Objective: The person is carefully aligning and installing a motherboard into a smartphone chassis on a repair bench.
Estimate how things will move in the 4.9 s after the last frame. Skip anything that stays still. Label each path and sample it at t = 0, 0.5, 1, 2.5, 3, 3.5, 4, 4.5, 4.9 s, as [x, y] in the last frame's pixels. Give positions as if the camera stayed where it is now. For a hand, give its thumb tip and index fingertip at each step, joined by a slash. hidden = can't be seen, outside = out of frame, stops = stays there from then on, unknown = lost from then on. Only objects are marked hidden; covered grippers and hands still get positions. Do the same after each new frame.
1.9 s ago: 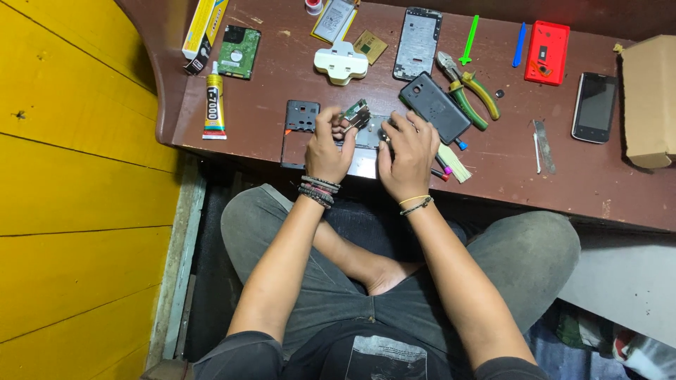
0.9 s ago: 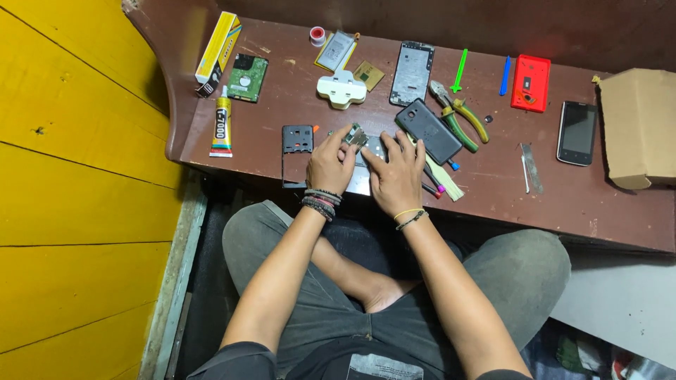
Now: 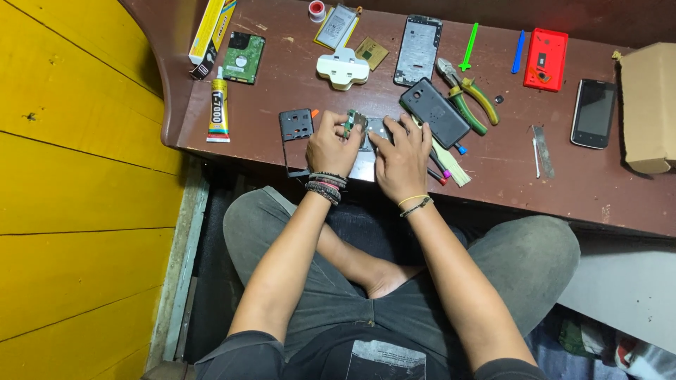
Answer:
left hand: [355, 128]/[344, 120] [353, 129]/[343, 121] [355, 131]/[348, 117] [355, 135]/[349, 106] [354, 138]/[349, 110] [356, 139]/[356, 109] [360, 141]/[360, 112] stops
right hand: [381, 150]/[371, 136] [381, 151]/[368, 135] [381, 150]/[369, 136] [382, 150]/[369, 134] [382, 148]/[368, 135] [381, 143]/[368, 136] [378, 131]/[376, 118] stops

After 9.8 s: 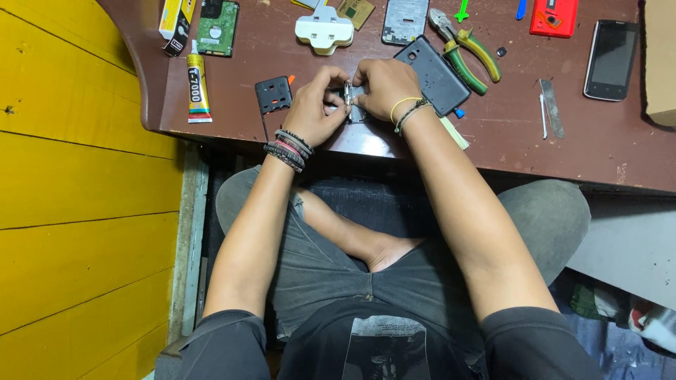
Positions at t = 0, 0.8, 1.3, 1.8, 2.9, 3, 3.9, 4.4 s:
small green motherboard with metal shields: [348, 96] [345, 93] [338, 94] [337, 97] [351, 131] [351, 136] [356, 142] [356, 139]
open gray smartphone chassis: [357, 108] [356, 107] [354, 106] [351, 104] [355, 121] [355, 125] [361, 133] [361, 130]
left hand: [341, 109]/[345, 78] [341, 108]/[343, 75] [338, 106]/[334, 78] [337, 112]/[330, 82] [350, 145]/[337, 133] [352, 147]/[338, 143] [352, 155]/[350, 143] [355, 153]/[352, 135]
right hand: [361, 99]/[363, 86] [362, 100]/[362, 86] [362, 100]/[361, 85] [364, 103]/[363, 92] [368, 149]/[369, 122] [369, 149]/[368, 123] [376, 145]/[364, 132] [373, 143]/[372, 129]

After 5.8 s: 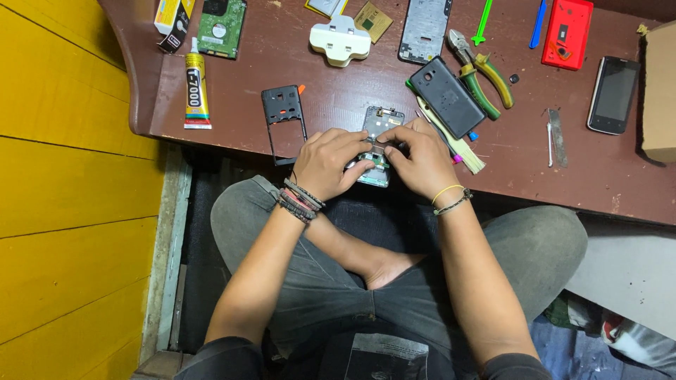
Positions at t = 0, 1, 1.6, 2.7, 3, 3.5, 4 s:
small green motherboard with metal shields: [374, 154] [369, 156] [353, 128] [358, 120] [355, 117] [355, 112] [362, 116]
open gray smartphone chassis: [379, 145] [377, 146] [364, 129] [367, 124] [365, 123] [368, 128] [370, 128]
left hand: [371, 160]/[370, 148] [388, 182]/[364, 149] [337, 147]/[352, 116] [356, 126]/[355, 109] [362, 134]/[351, 110] [355, 133]/[341, 88] [362, 131]/[362, 117]
right hand: [389, 152]/[384, 143] [381, 159]/[381, 140] [382, 155]/[385, 138] [367, 148]/[374, 127] stops

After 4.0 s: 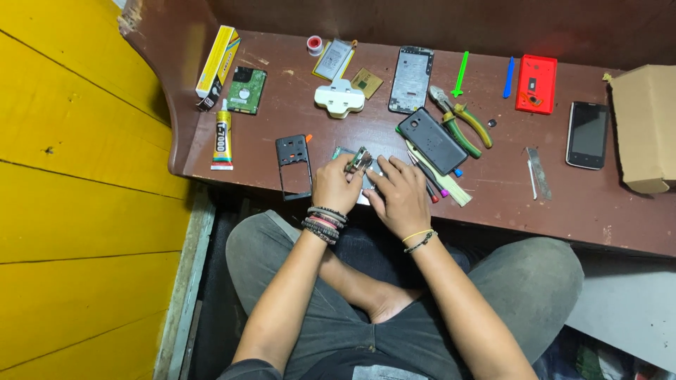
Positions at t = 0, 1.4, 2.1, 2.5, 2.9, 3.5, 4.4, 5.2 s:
left hand: [359, 174]/[359, 162] [355, 173]/[348, 148] [360, 175]/[354, 148] [359, 176]/[358, 148] [359, 175]/[356, 148] [359, 177]/[361, 148] stops

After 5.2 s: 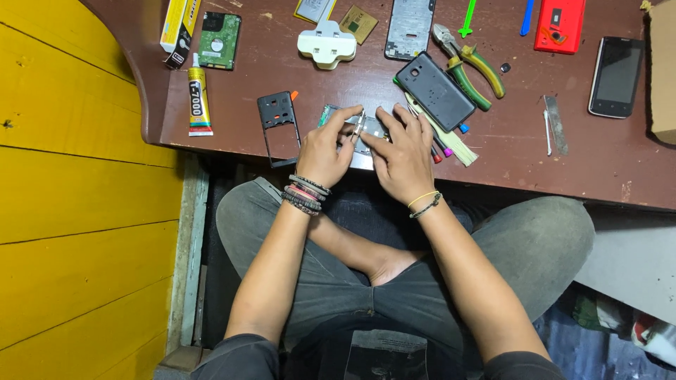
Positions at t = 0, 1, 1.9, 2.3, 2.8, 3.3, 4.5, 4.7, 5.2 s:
small green motherboard with metal shields: [359, 126] [358, 127] [362, 128] [360, 127] [369, 139] [367, 140] [365, 131] [359, 124] [372, 106]
open gray smartphone chassis: [362, 131] [362, 131] [360, 130] [360, 129] [356, 131] [354, 131] [348, 130] stops
left hand: [351, 139]/[360, 108] [350, 140]/[357, 108] [353, 139]/[361, 114] [351, 138]/[359, 117] [354, 141]/[359, 119] [347, 141]/[355, 123] [354, 139]/[355, 112] [348, 128]/[349, 125] [372, 171]/[360, 140]
right hand: [374, 148]/[364, 138] [375, 144]/[366, 137] [379, 145]/[367, 135] [378, 145]/[365, 134] [358, 154]/[366, 118] [361, 154]/[372, 132] [372, 137]/[380, 133] [375, 115]/[372, 122] [383, 105]/[382, 104]

